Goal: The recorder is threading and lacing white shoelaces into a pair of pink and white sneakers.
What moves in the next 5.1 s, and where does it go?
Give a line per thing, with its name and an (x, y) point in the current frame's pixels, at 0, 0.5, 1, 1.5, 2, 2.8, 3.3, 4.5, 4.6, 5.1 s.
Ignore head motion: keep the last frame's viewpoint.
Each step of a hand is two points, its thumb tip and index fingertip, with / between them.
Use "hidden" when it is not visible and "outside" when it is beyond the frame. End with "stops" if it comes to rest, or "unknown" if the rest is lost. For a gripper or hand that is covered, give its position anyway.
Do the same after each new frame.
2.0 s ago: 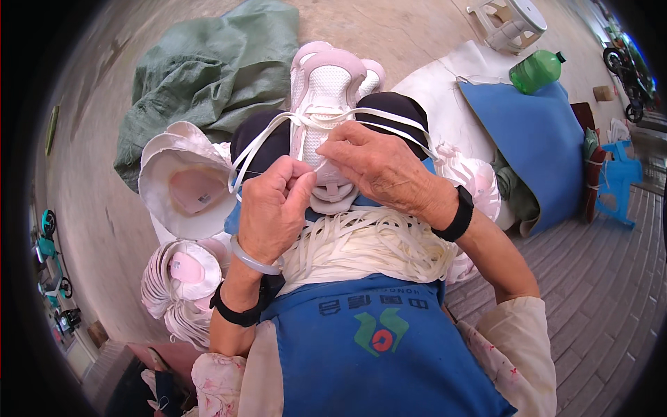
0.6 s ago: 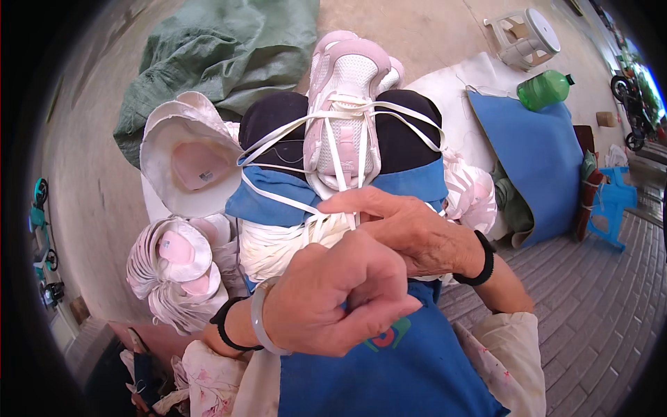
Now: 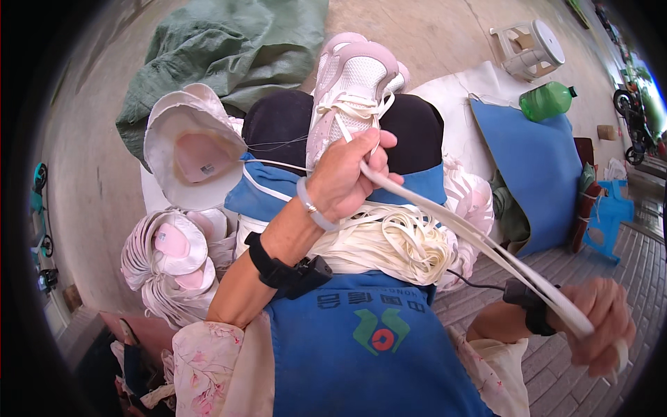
white shoelace: (401, 191) (372, 168) (358, 157) (357, 155) (355, 128) (351, 110) (343, 132) (366, 141) (367, 141) (355, 144)
left hand: (370, 128)/(390, 141) (406, 291)/(407, 286) (336, 121)/(333, 112) (323, 113)/(314, 124) (346, 149)/(341, 137) (338, 148)/(345, 125) (367, 185)/(356, 188) (341, 217)/(326, 244) (342, 230)/(324, 255) (329, 235)/(315, 255)
right hand: (598, 346)/(591, 343) (385, 177)/(370, 185) (371, 194)/(361, 212) (374, 202)/(369, 218) (377, 156)/(388, 156) (374, 121)/(382, 113) (372, 134)/(370, 111) (405, 182)/(406, 184) (401, 174)/(399, 170) (373, 129)/(380, 122)

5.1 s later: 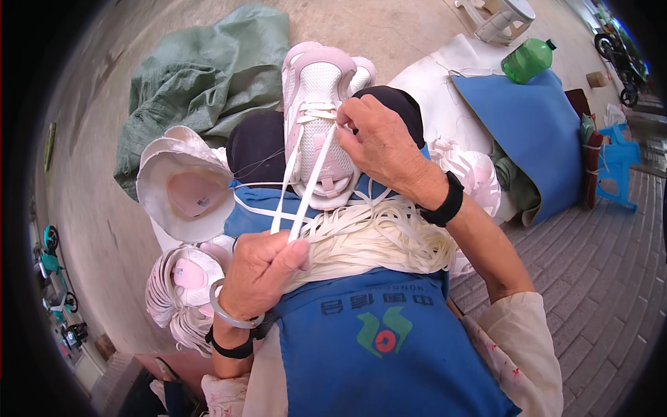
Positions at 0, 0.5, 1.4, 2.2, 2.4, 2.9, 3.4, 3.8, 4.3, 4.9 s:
white shoelace: (323, 151) (316, 158) (319, 128) (323, 130) (327, 128) (322, 127) stops
left hand: (313, 244)/(307, 266) (321, 251)/(321, 257) (139, 230)/(141, 218) (285, 155)/(277, 145) (289, 152)/(283, 164) (280, 137)/(265, 153) (277, 137)/(263, 154) (251, 133)/(252, 129) (282, 144)/(286, 139) (283, 134)/(282, 127)
right hand: (341, 131)/(346, 123) (318, 202)/(330, 205) (430, 120)/(419, 128) (383, 120)/(378, 106) (364, 136)/(364, 125) (380, 135)/(386, 138) (372, 134)/(374, 129) (405, 141)/(402, 132) (399, 188)/(401, 184) (391, 167)/(391, 163)

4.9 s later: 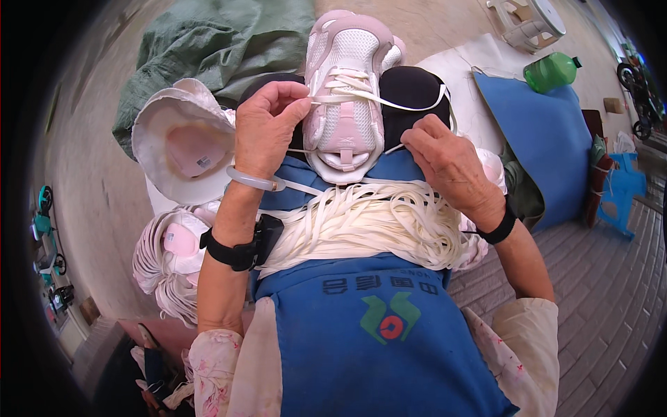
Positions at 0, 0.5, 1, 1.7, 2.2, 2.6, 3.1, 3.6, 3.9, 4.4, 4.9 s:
white shoelace: (349, 93) (348, 92) (349, 95) (344, 90) (348, 82) (347, 79) (342, 80) (347, 79) (342, 82) (342, 72) (342, 81)
pink and white sneaker upper: (347, 100) (346, 99) (348, 98) (344, 98) (348, 97) (347, 95) (343, 98) (347, 98) (343, 97) (340, 88) (342, 90)
left hand: (304, 98)/(303, 91) (304, 96)/(300, 90) (316, 96)/(308, 92) (309, 116)/(311, 95) (316, 107)/(328, 86) (316, 100)/(313, 93) (314, 105)/(325, 87) (317, 99)/(324, 84) (313, 94)/(309, 86) (310, 95)/(307, 86) (326, 183)/(342, 168)
right hand: (413, 149)/(413, 145) (404, 106)/(402, 102) (390, 103)/(389, 101) (369, 126)/(386, 110) (378, 118)/(375, 99) (373, 111)/(373, 101) (363, 114)/(359, 104) (375, 77)/(368, 76) (324, 185)/(322, 184) (326, 105)/(335, 97) (352, 198)/(355, 194)

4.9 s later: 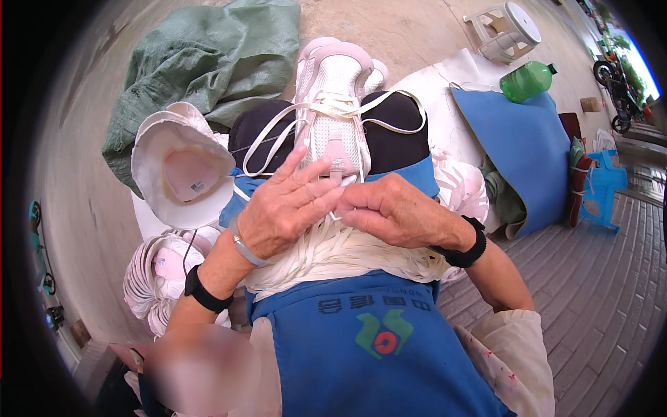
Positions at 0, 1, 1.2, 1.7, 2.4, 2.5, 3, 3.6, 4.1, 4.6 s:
left hand: (321, 206)/(337, 192) (308, 148)/(306, 145) (311, 141)/(307, 143) (316, 134)/(312, 133) (320, 132)/(319, 124) (319, 130)/(319, 123) (321, 127)/(320, 119) (325, 132)/(327, 123) (424, 232)/(438, 220) (374, 195)/(375, 177)
right hand: (349, 220)/(351, 216) (379, 149)/(374, 152) (373, 144)/(369, 141) (351, 141)/(356, 136) (349, 135)/(352, 126) (348, 135)/(351, 125) (356, 136)/(358, 133) (354, 138)/(358, 132) (391, 130)/(377, 124) (363, 135)/(362, 127)

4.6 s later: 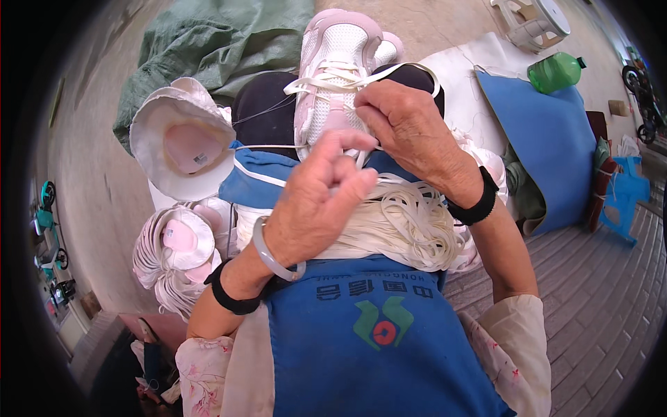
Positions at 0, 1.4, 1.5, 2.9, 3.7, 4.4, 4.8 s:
left hand: (368, 174)/(371, 154) (317, 105)/(316, 100) (318, 105)/(316, 100) (318, 104)/(317, 97) (315, 103)/(315, 96) (314, 104)/(309, 101) (307, 102)/(306, 99)
right hand: (362, 108)/(361, 100) (351, 108)/(357, 102) (351, 108)/(357, 102) (345, 105)/(352, 96) (349, 106)/(355, 102) (344, 109)/(353, 105) (341, 111)/(347, 106)

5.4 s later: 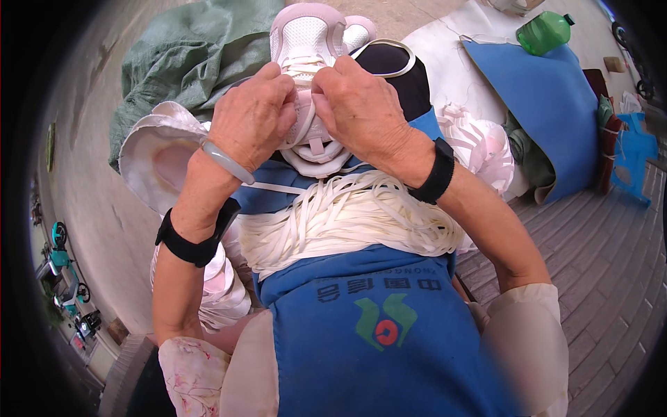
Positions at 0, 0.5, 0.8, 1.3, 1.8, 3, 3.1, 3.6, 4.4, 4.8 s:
white shoelace: (305, 71) (301, 79) (289, 80) (301, 92) (301, 97) (308, 90) (311, 92) (314, 83) (310, 81) (314, 77)
left hand: (285, 100)/(278, 99) (211, 125)/(219, 141) (132, 150)/(139, 142) (98, 178)/(104, 168) (68, 298)/(66, 289) (273, 90)/(271, 94) (278, 88)/(275, 96) (287, 84)/(280, 101) (286, 75)/(276, 97) (306, 84)/(280, 104)
right hand: (323, 102)/(327, 94) (273, 182)/(274, 168) (323, 176)/(339, 184) (447, 84)/(450, 101) (397, 86)/(398, 74) (333, 84)/(337, 91) (336, 87)/(340, 88) (345, 89)/(350, 81) (336, 88)/(340, 79) (339, 87)/(341, 82)

